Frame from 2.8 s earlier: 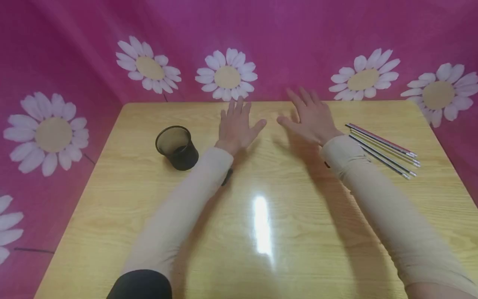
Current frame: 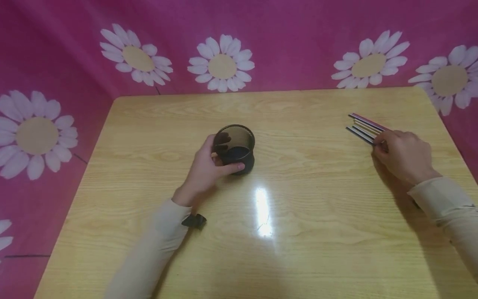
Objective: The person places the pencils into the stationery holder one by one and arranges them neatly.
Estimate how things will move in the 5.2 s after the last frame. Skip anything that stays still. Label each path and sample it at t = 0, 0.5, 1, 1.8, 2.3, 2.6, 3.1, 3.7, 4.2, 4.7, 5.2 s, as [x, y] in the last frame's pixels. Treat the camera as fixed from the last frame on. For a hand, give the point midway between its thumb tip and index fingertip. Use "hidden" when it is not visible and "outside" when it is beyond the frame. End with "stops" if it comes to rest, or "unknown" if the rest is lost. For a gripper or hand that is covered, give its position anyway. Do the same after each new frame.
black mesh pencil holder: [235, 149] [260, 152] [260, 153] [260, 152] [260, 152] [260, 152] [260, 152] [260, 153] [259, 153] stops
dark blue pencil: [363, 138] [363, 138] [365, 138] [344, 131] [321, 119] [314, 114] [289, 106] [259, 119] [253, 132] [249, 136] [245, 140]
left hand: [238, 151] [262, 155] stops
right hand: [375, 146] [374, 146] [374, 146] [346, 134] [323, 121] [316, 117] [292, 113] [265, 124] [259, 135] [256, 140] [253, 144]

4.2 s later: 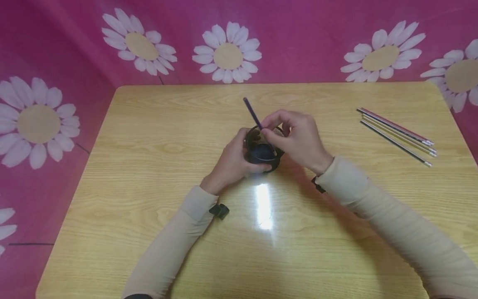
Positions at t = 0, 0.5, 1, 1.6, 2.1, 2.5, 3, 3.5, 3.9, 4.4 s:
dark blue pencil: [259, 125] [254, 130] [250, 134] [250, 136] stops
dark blue pencil: [395, 143] [395, 143] [395, 143] [395, 143] [395, 143] [395, 143] [395, 143] [395, 143] [395, 143] [375, 128]
right hand: [265, 129] [262, 134] [258, 138] [260, 137] [290, 118] [324, 117] [362, 123] [375, 128] [379, 133] [383, 134]

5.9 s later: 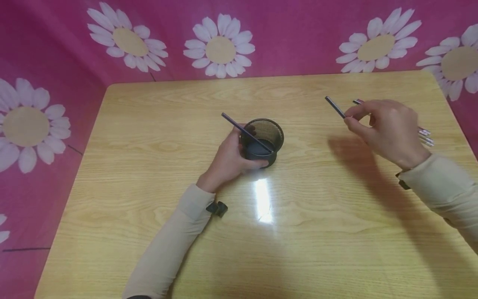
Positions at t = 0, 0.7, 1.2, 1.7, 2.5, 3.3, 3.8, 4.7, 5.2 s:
dark blue pencil: [346, 119] [318, 118] [294, 116] [276, 106] [259, 105] [253, 119] [249, 123] [247, 127] [248, 129]
right hand: [347, 119] [317, 115] [296, 114] [279, 104] [263, 103] [256, 117] [252, 122] [249, 125] [264, 114]

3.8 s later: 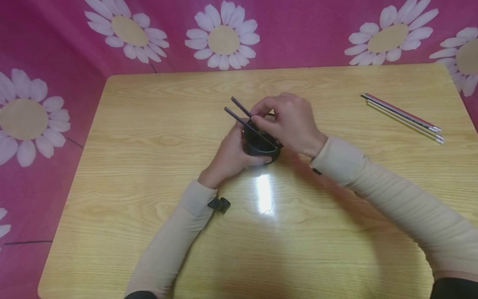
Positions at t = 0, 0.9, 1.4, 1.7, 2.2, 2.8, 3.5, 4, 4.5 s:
right hand: [256, 117] [253, 120] [268, 109] [295, 101] [337, 100] [369, 103] [383, 105] [386, 111] [392, 115]

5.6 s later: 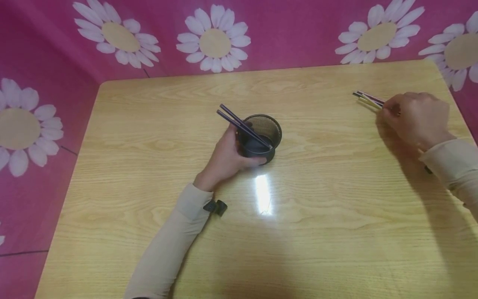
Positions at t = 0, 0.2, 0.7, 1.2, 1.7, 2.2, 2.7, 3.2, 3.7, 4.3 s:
yellow pencil: [377, 103] [380, 106] [366, 105] [353, 104] [334, 106] [315, 106] [295, 106] [274, 105] [268, 97] [252, 113]
right hand: [383, 111] [382, 108] [367, 105] [354, 100] [337, 102] [316, 105] [298, 105] [278, 103] [274, 96] [256, 110]

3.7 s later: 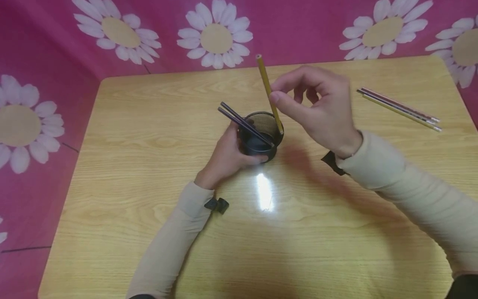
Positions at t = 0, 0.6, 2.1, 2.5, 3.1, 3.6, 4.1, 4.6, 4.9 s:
black mesh pencil holder: [261, 135] [260, 137] [253, 143] [256, 142] [260, 136] stops
yellow pencil: [270, 95] [254, 110] [234, 126] [237, 128] stops
right hand: [277, 94] [257, 108] [240, 128] [246, 126] [279, 112] [301, 109] [328, 107] [353, 105] [370, 99]

